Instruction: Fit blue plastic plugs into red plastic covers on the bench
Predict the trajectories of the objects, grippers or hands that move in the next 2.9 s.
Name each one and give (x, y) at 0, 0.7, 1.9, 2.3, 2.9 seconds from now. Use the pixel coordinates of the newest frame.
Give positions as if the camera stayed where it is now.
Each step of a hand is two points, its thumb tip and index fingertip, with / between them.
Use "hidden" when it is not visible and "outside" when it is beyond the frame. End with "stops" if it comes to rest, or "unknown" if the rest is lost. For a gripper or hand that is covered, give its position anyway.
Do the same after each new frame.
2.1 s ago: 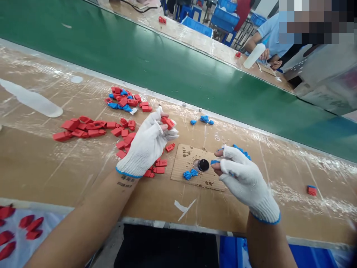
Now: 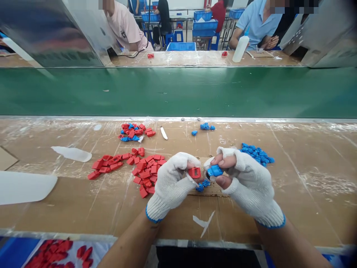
red plastic cover: (195, 173) (196, 174) hidden (331, 186) outside
blue plastic plug: (215, 171) (202, 172) hidden (323, 184) outside
left hand: (205, 177)/(190, 173) (201, 177)/(198, 180) (151, 171)/(159, 158) unknown
right hand: (212, 175)/(216, 170) (208, 174)/(213, 190) unknown

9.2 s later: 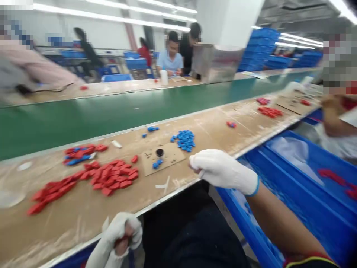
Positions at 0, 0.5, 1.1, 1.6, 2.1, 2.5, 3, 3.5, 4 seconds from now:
red plastic cover: hidden (128, 131) (133, 137) (133, 136) (135, 137) (142, 141) (146, 145) (142, 142) (142, 143)
blue plastic plug: hidden (158, 144) (161, 151) (161, 147) (163, 140) (156, 133) (151, 138) (152, 137) (148, 140)
left hand: (129, 214)/(130, 237) (132, 133)/(124, 130) (132, 137)/(131, 135) (132, 137)/(130, 135) (132, 138)/(134, 133) (142, 140)/(143, 139) (146, 146)/(147, 140) (134, 135)/(143, 151) (135, 134)/(145, 149)
right hand: (198, 170)/(196, 175) (158, 144)/(160, 142) (162, 148)/(161, 145) (158, 146)/(161, 143) (158, 143)/(160, 141) (152, 133)/(151, 129) (148, 139)/(148, 134) (149, 137)/(146, 132) (145, 139)/(144, 139)

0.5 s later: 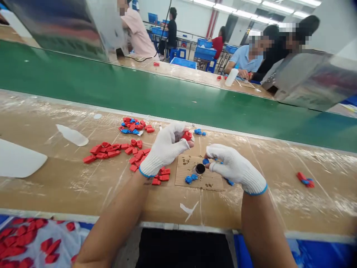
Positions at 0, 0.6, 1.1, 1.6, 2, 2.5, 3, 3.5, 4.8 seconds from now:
red plastic cover: (187, 136) (184, 139) (186, 139) (186, 140) (193, 151) (195, 158) (195, 156) (195, 156) (286, 190)
blue plastic plug: (206, 162) (203, 168) (205, 165) (212, 159) (213, 150) (207, 155) (208, 154) (202, 157) (293, 189)
left hand: (192, 143)/(185, 134) (185, 140)/(183, 136) (186, 142)/(184, 138) (185, 142)/(188, 136) (195, 152)/(196, 150) (195, 159)/(199, 154) (195, 148)/(192, 167) (196, 146)/(195, 166) unknown
right hand: (208, 163)/(212, 163) (208, 167)/(211, 167) (206, 164)/(212, 165) (208, 161)/(211, 161) (212, 151)/(213, 146) (204, 157)/(208, 152) (206, 155)/(207, 150) (201, 156)/(202, 156) (301, 183)/(282, 192)

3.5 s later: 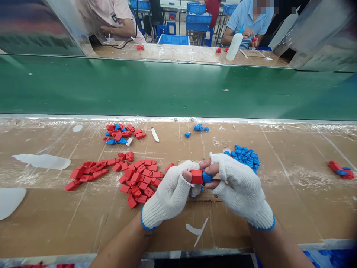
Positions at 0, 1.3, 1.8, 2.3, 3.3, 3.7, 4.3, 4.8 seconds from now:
red plastic cover: (196, 177) (332, 205) (315, 177) (334, 170) stops
blue plastic plug: (207, 177) (345, 207) (320, 176) (329, 164) stops
red plastic cover: hidden hidden hidden (159, 146) (178, 153) (178, 155) (199, 167) (203, 172)
blue plastic plug: hidden hidden hidden hidden (209, 181) (207, 174) (222, 164) (218, 168)
right hand: (204, 177)/(206, 181) outside/(323, 207) (316, 176)/(326, 177) (267, 173)/(262, 172) (216, 178)/(223, 186) (212, 170)/(222, 178) (223, 167)/(220, 160) (214, 169)/(213, 165)

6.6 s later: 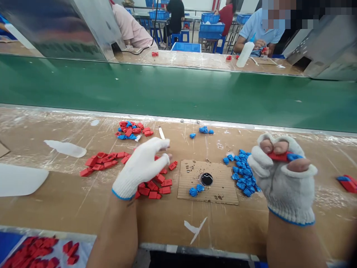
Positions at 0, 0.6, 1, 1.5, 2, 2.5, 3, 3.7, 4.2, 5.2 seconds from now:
red plastic cover: (278, 156) (307, 193) (326, 191) (348, 189) (348, 189) (348, 189) (348, 189) (348, 189) (348, 189) hidden
blue plastic plug: (294, 157) (327, 179) (338, 187) stops
red plastic cover: (173, 165) (175, 156) (176, 151) (175, 149) (178, 152) (179, 153) (178, 152) (200, 169) (202, 170) (307, 170)
blue plastic plug: hidden hidden hidden (266, 173) (217, 178) (202, 180) (206, 172) (220, 166) (212, 170) (328, 167)
left hand: (168, 154)/(169, 147) (172, 156)/(175, 149) (171, 153)/(174, 144) (175, 151)/(172, 146) (179, 155)/(181, 150) (177, 156)/(182, 151) (176, 153)/(182, 149) (204, 175)/(201, 166) (205, 174)/(203, 169) (155, 152)/(159, 145)
right hand: (309, 158)/(280, 155) (312, 187)/(321, 203) (342, 192)/outside (268, 176)/(269, 177) (220, 179)/(225, 189) (210, 180)/(214, 190) (211, 172)/(223, 179) (218, 171)/(227, 169) (208, 175)/(214, 182) (315, 167)/(312, 167)

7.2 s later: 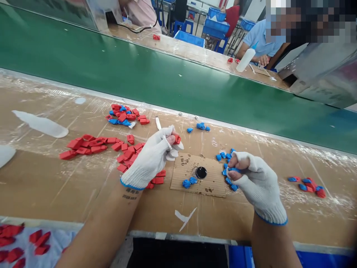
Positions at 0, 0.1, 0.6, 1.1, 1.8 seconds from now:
red plastic cover: (176, 138) (175, 138) (173, 138) (173, 138) (181, 145)
blue plastic plug: (232, 170) (226, 168) (204, 174) (204, 167) (204, 167)
left hand: (182, 133)/(175, 138) (180, 135)/(174, 137) (179, 136)/(173, 136) (178, 137)/(172, 137) (187, 153)/(183, 142)
right hand: (228, 170)/(234, 174) (226, 170)/(230, 174) (209, 171)/(215, 179) (208, 165)/(214, 172) (207, 166)/(211, 172)

